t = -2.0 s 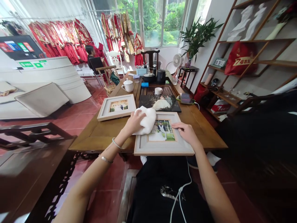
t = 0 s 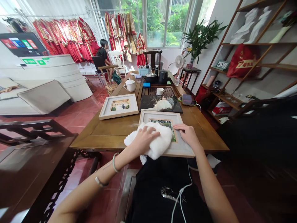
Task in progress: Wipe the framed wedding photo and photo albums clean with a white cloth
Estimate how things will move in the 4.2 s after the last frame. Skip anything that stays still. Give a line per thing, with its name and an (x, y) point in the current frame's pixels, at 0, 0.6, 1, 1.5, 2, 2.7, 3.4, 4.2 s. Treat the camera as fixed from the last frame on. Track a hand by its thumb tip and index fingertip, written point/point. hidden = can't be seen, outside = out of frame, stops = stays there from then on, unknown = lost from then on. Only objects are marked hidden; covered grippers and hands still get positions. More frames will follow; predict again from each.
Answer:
fluffy white cloth: (151, 140) (151, 129) (152, 116) (160, 139) (159, 137) (163, 119) (167, 135) (148, 145)
left hand: (148, 140)/(159, 136) (152, 129)/(160, 126) (153, 114)/(159, 112) (157, 140)/(167, 137) (159, 137)/(167, 133) (165, 119)/(169, 115) (163, 139)/(174, 137) (141, 147)/(157, 144)

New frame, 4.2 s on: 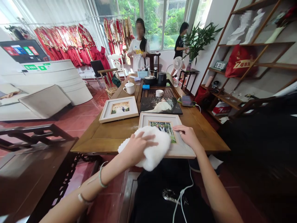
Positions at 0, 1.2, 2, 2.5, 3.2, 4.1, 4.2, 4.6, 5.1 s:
fluffy white cloth: (148, 147) (147, 142) (152, 123) (159, 135) (155, 131) (169, 142) (169, 142) (155, 150) (146, 122)
left hand: (141, 149)/(157, 146) (141, 148)/(156, 140) (152, 124)/(160, 118) (158, 135)/(167, 133) (156, 130)/(163, 126) (163, 141)/(176, 145) (165, 144)/(179, 149) (143, 151)/(163, 156) (143, 124)/(151, 117)

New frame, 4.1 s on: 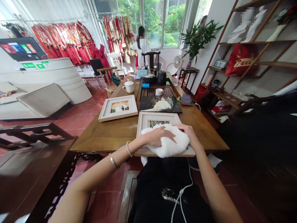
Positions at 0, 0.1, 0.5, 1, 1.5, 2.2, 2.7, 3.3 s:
fluffy white cloth: (168, 141) (168, 141) (154, 149) (145, 121) (145, 130) (127, 135) (124, 137) (121, 139)
light wooden frame with garden wedding photo: (162, 132) (162, 132) (162, 132) (163, 133) (164, 133) (163, 132) (172, 134) (172, 133)
left hand: (162, 140)/(175, 144) (164, 143)/(178, 148) (142, 150)/(162, 155) (143, 123)/(150, 116) (139, 135)/(151, 129) (122, 140)/(129, 132) (126, 147)/(131, 130) (150, 148)/(147, 140)
right hand: (178, 132)/(172, 132) (178, 132)/(173, 132) (180, 131)/(171, 129) (181, 131)/(171, 129) (180, 131)/(171, 129) (181, 129)/(182, 125) (191, 130)/(190, 131) (197, 147)/(197, 145)

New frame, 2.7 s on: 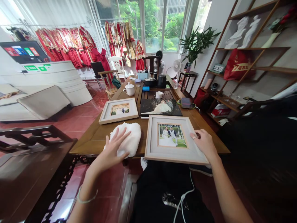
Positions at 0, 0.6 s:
left hand: (127, 150)/(132, 133) (151, 152)/(148, 143)
right hand: (192, 133)/(191, 134) (198, 151)/(198, 148)

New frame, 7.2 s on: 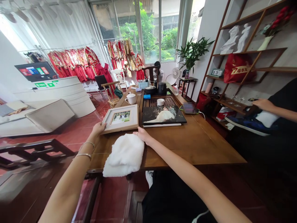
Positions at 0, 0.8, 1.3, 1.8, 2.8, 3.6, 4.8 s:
dark photo album with bride in white gown: (164, 115) (163, 115) (164, 115) (173, 117) (179, 149) (177, 147) (176, 143)
left hand: (105, 123)/(105, 126) (113, 117)/(114, 113) (143, 156)/(144, 148) (149, 140)/(143, 128) (158, 167)/(152, 159) (158, 164)/(153, 161) (156, 160)/(148, 152)
right hand: (131, 132)/(132, 128) (181, 117)/(183, 116) (178, 113)/(180, 114) (198, 119)/(198, 118) (208, 151)/(205, 150) (201, 139)/(200, 133) (190, 132)/(189, 131)

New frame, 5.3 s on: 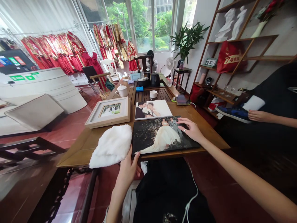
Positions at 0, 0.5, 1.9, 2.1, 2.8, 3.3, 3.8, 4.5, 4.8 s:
fluffy white cloth: (112, 146) (112, 146) (141, 133) (146, 142) (149, 121) (154, 138) (153, 140) (163, 132) (152, 142)
left hand: (140, 153)/(134, 146) (121, 156)/(115, 142) (145, 142)/(151, 126) (150, 159)/(159, 139) (158, 132)/(158, 117) (162, 155)/(169, 135) (163, 154)/(166, 134) (173, 146)/(176, 130) (164, 160)/(170, 140)

